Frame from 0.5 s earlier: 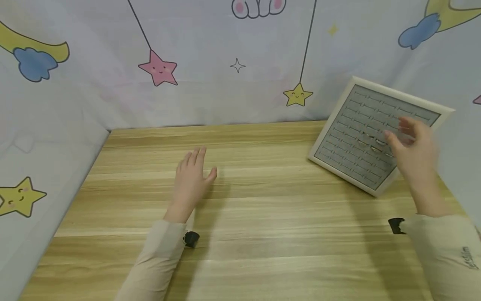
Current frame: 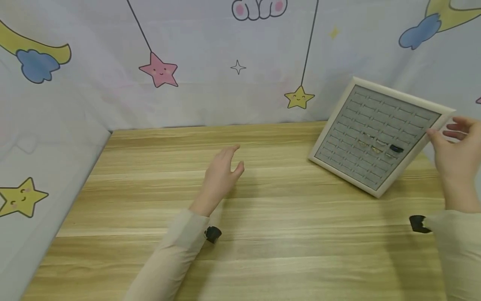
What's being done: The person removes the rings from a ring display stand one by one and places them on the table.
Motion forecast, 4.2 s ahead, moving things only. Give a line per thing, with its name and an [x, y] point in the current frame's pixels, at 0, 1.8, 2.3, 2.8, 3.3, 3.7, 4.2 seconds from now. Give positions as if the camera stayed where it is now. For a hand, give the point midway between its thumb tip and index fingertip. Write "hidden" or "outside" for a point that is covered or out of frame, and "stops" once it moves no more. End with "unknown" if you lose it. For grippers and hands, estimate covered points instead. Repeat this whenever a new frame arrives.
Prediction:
white-framed grey ring display stand: [378, 135] [329, 139] [309, 143] [305, 145] stops
thin dark metal ring: [368, 136] [320, 139] [302, 144] [299, 147] [299, 150] [282, 141] [216, 135]
thin gold ring: [362, 143] [317, 147] hidden hidden hidden [297, 154] [297, 154]
thin silver ring: [381, 142] [333, 143] [313, 149] stops
yellow gold ring: [376, 150] [330, 151] [311, 157] stops
thick black ring: [396, 148] [348, 148] [327, 152] stops
left hand: [237, 154] [288, 147] [293, 146] [295, 148] [294, 151] [276, 142] [213, 134]
right hand: [435, 121] [368, 119] [346, 120] [342, 122] [341, 125] stops

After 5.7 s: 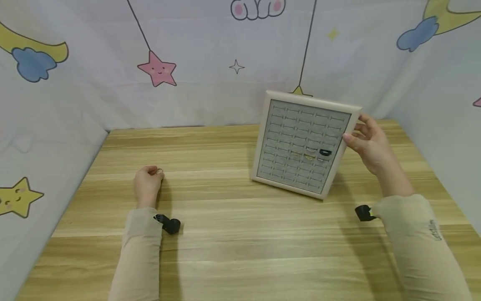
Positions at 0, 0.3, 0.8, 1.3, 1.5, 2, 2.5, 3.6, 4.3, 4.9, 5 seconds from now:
thin gold ring: [295, 154] [295, 154] [295, 154] [295, 154] [295, 154] [295, 154] [297, 155] [222, 138] [176, 159] [174, 168] [174, 168]
left hand: [157, 169] [166, 158] [223, 143] [278, 158] [288, 159] [294, 157] [292, 158] [221, 141] [173, 160] [171, 166] [170, 166]

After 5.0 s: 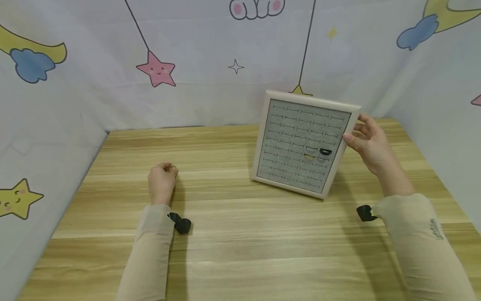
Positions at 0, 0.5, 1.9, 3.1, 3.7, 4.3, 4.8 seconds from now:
thin silver ring: [311, 149] [311, 149] [311, 149] [312, 152] [255, 139] [195, 160] [191, 169]
left hand: [170, 166] [174, 159] [297, 150] [306, 155] [251, 140] [193, 159] [188, 167]

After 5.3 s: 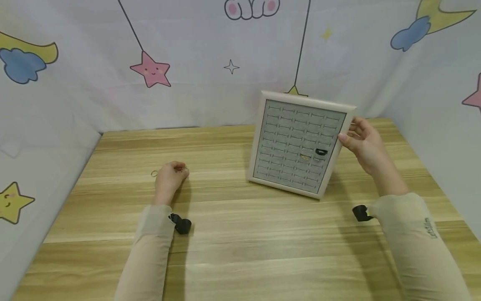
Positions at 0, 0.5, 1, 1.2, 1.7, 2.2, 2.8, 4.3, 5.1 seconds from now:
yellow gold ring: [304, 156] [304, 156] [304, 156] [304, 156] [304, 156] [306, 158] [303, 161] [154, 169] [147, 178]
left hand: [183, 168] [199, 153] [257, 148] [278, 156] [297, 159] [302, 161] [297, 162] [151, 166] [145, 176]

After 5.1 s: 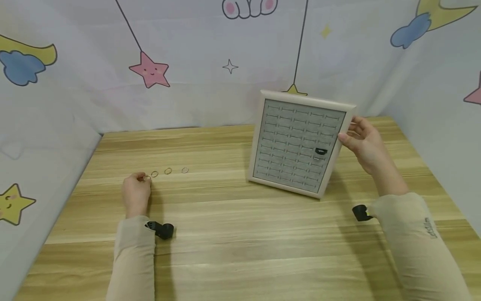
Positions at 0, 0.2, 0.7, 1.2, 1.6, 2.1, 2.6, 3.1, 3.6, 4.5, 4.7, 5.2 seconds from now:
thick black ring: [321, 151] [321, 151] [321, 151] [321, 151] [321, 151] [321, 151] [322, 152] [321, 153] [318, 154] [239, 140] [218, 141] [179, 157]
left hand: [144, 176] [144, 176] [158, 155] [223, 137] [278, 145] [307, 152] [317, 153] [316, 156] [313, 159] [238, 139] [217, 140] [178, 155]

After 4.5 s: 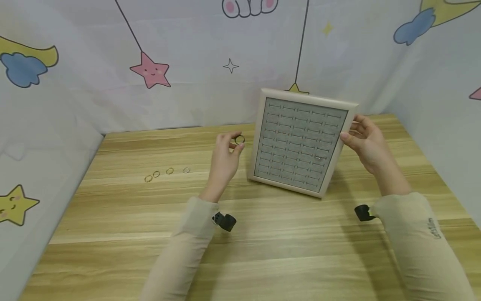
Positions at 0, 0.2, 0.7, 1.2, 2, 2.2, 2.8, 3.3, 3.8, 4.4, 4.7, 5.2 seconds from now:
thick black ring: [240, 140] [219, 141] [180, 158] [142, 177] [121, 193] stops
left hand: [239, 139] [218, 140] [179, 155] [142, 175] [121, 191] [121, 191] [130, 171] [174, 148] [228, 139] [289, 156] [302, 158] [312, 159]

